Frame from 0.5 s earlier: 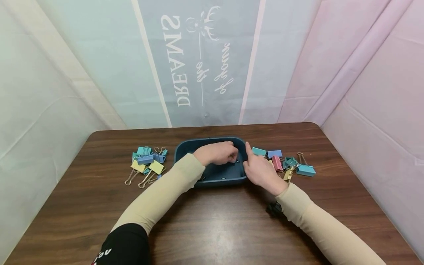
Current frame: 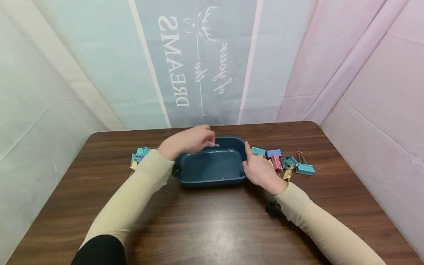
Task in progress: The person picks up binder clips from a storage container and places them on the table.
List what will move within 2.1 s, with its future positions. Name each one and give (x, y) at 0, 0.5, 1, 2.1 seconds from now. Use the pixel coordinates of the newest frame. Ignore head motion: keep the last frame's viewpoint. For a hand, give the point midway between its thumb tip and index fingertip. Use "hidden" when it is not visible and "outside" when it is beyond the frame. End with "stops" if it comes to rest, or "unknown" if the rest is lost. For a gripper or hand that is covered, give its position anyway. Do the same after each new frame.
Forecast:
small yellow binder clip: (216, 145) (161, 147) (127, 161) (126, 176)
left hand: (215, 147) (159, 149) (124, 165) (129, 172)

